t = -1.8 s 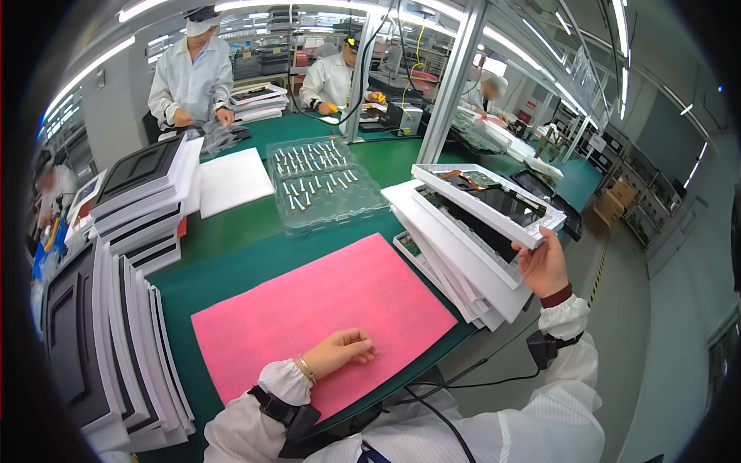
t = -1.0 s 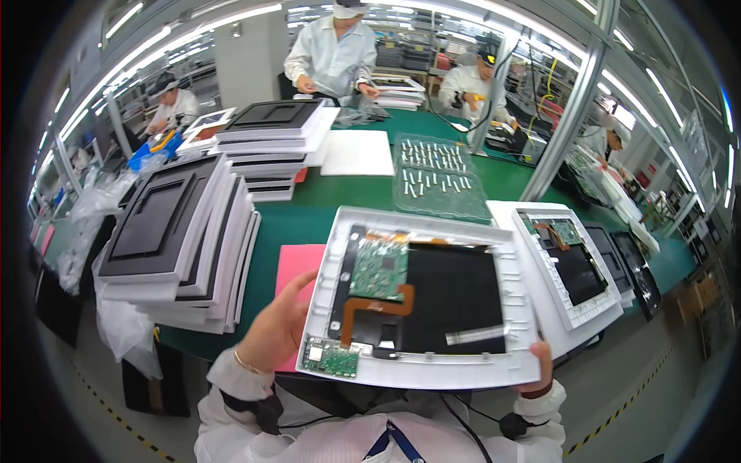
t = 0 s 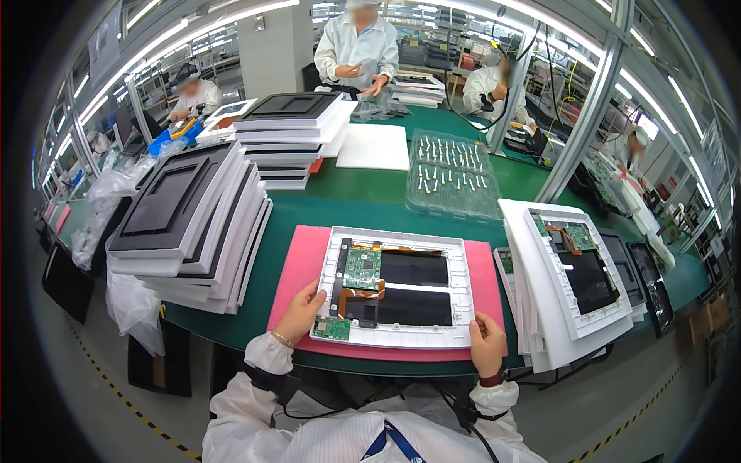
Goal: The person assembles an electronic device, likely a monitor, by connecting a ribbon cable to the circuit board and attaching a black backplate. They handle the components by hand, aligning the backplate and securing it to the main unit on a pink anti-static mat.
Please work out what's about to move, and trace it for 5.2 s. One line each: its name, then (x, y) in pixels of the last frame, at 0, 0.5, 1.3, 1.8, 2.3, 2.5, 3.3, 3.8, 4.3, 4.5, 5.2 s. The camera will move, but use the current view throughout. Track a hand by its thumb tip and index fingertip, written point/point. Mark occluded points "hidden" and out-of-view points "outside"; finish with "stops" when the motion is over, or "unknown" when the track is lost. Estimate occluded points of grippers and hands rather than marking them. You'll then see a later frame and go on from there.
small white ribbon cable with blue tip: (437, 185) (437, 185) (437, 185) (437, 185) (437, 185) (437, 185) (437, 185) (437, 185) (429, 186) (425, 187) (401, 191)
left hand: (325, 295)/(330, 281) (329, 305)/(326, 291) (308, 220)/(301, 236) (304, 220)/(298, 236) (300, 218)/(295, 233) (301, 217)/(296, 233) (301, 223)/(295, 237) (305, 228)/(297, 244) (303, 227)/(297, 242) (301, 227)/(296, 243) (307, 223)/(301, 238)
right hand: (474, 323)/(473, 313) (476, 325)/(476, 314) (473, 329)/(477, 319) (488, 378)/(490, 375) outside outside (441, 176)/(445, 183) (445, 196)/(452, 204) (442, 194)/(457, 196) (444, 195)/(454, 197) (413, 208)/(415, 218)

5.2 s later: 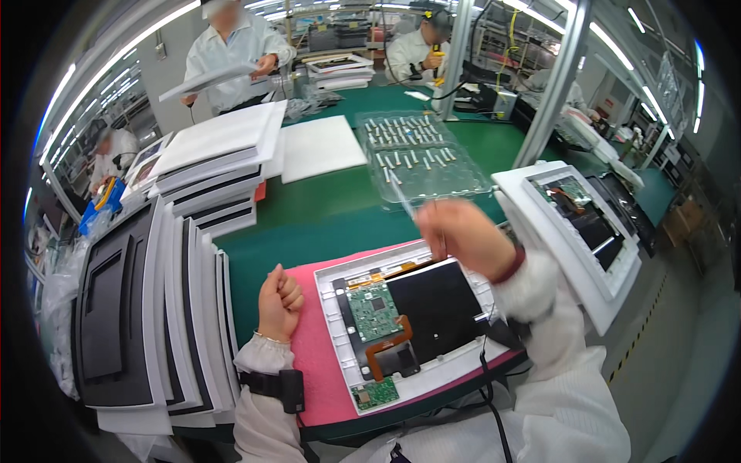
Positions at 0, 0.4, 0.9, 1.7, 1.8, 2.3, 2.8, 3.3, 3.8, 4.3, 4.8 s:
white monitor frame with screen and circuit boards: (408, 321) (408, 321) (408, 321) (410, 311) (407, 311) (402, 305) (410, 303) stops
small white ribbon cable with blue tip: (404, 201) (516, 329) (537, 359) (481, 337) (477, 335) (482, 299) (474, 306) (453, 356) (451, 340) (448, 349) (436, 368)
left hand: (277, 265)/(277, 286) (274, 260)/(275, 279) (272, 259)/(273, 280) (311, 274)/(308, 256) (312, 276)/(312, 259) (295, 279)/(286, 266) (332, 297)/(322, 266) (458, 372)/(464, 364) (451, 357)/(448, 351) (441, 362)/(443, 355) (438, 378)/(442, 368)
right hand: (418, 217)/(422, 228) (529, 338)/(527, 341) (541, 379)/(539, 380) (477, 345)/(485, 344) (474, 344)/(482, 343) (481, 313)/(485, 313) (478, 328)/(478, 326) (468, 379)/(465, 377) (455, 360)/(443, 351) (452, 359)/(444, 368) (449, 372)/(447, 383)

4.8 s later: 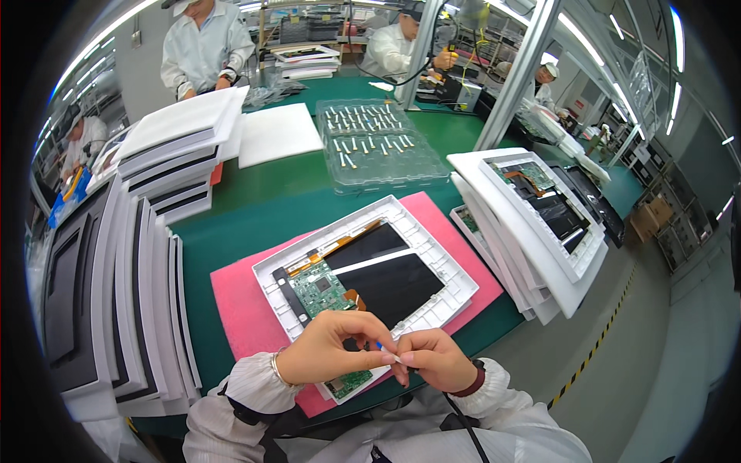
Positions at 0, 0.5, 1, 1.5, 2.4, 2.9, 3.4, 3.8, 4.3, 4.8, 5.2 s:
small white ribbon cable with blue tip: (389, 353) (390, 350) (388, 342) (389, 343) (375, 318) (363, 320) stops
left hand: (389, 361)/(393, 351) (384, 355)/(385, 342) (381, 351)/(383, 336) (381, 350)/(384, 331) (337, 313)/(339, 291) (339, 327)/(349, 310) (339, 325)/(350, 309) (339, 324)/(348, 305) (337, 326)/(345, 310) stops
right hand: (402, 355)/(401, 368) (397, 356)/(387, 349) (393, 348)/(392, 337) (395, 347)/(397, 336) (379, 323)/(382, 317) (368, 326)/(371, 323) stops

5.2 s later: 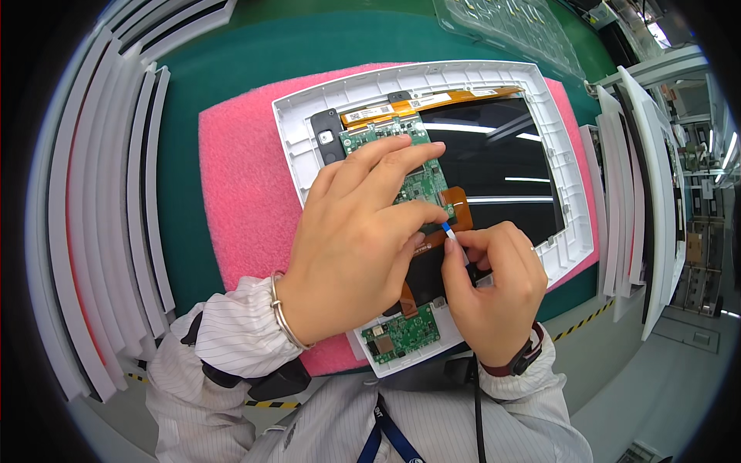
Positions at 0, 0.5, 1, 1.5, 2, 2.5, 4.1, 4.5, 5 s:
left hand: (404, 242)/(430, 221) (399, 235)/(434, 192) (401, 233)/(433, 191) (401, 233)/(432, 191) (404, 232)/(429, 197) (408, 232)/(429, 199) (412, 232)/(430, 204) (413, 232)/(435, 214) (414, 234)/(430, 219)

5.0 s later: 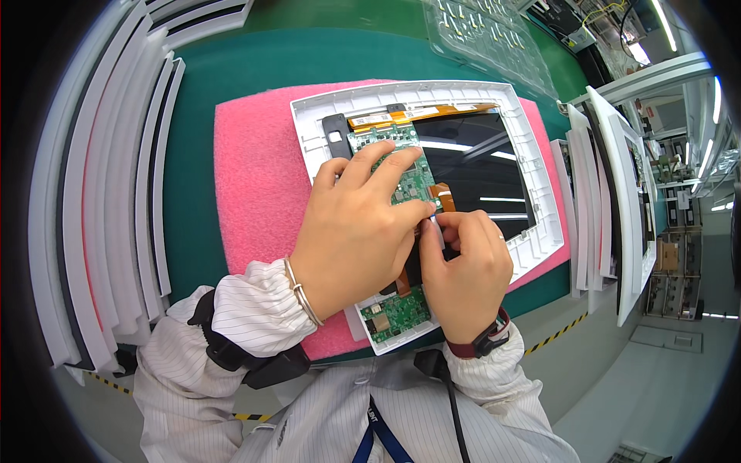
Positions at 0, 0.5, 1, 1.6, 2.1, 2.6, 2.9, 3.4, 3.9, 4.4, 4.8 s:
small white ribbon cable with blue tip: (433, 220) (434, 223) (433, 224) (439, 238) stops
black backplate: hidden hidden hidden hidden hidden hidden hidden hidden (234, 432) (350, 462) (333, 436)
clear plastic bag: hidden hidden hidden hidden (228, 329) (228, 329) (233, 331) (243, 335) (219, 429) (341, 457) (346, 429)
left hand: (405, 224)/(419, 211) (401, 223)/(423, 203) (395, 222)/(423, 195) (331, 352)/(383, 329) (147, 432)/(142, 423) (235, 283)/(237, 280) (233, 279)/(234, 278) (200, 311)/(200, 308) (198, 462)/(201, 460) outside outside
right hand: (432, 228)/(444, 228) (414, 285)/(435, 234) (424, 276)/(444, 237) (531, 307)/(538, 289) (484, 309)/(471, 312) (467, 352)/(453, 354) (539, 353)/(532, 347) (521, 330)/(515, 318) (450, 372)/(437, 380) (421, 444)/(378, 438) (400, 405)/(388, 404)

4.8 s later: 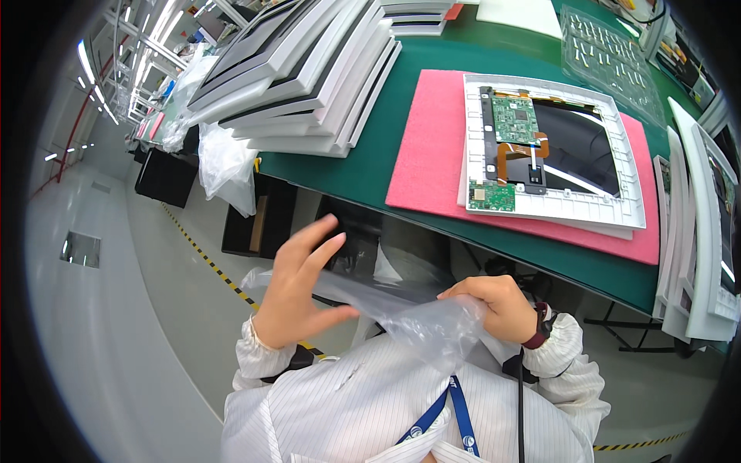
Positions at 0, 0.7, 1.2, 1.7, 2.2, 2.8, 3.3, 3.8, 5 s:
black backplate: (388, 296) (402, 292) (416, 297) (403, 278) (477, 245) (498, 202) (556, 210) (586, 187) (602, 238)
clear plastic bag: (399, 315) (400, 285) (412, 287) (334, 317) (296, 231) (263, 458) (175, 123) (198, 130) (164, 31)
left hand: (356, 299)/(350, 252) (339, 290)/(345, 284) (339, 290)/(349, 283) (300, 280)/(249, 250) (265, 248)/(269, 242) (229, 389)/(226, 393) (224, 149)/(225, 135) (225, 150)/(215, 143) (487, 171)/(505, 182)
right hand: (458, 304)/(449, 298) (480, 289)/(458, 272) (423, 308)/(420, 274) (484, 297)/(483, 277) (631, 273)/(623, 252) (681, 236)/(671, 219) (690, 252)/(685, 237) (693, 278)/(691, 264) (686, 298)/(676, 275)

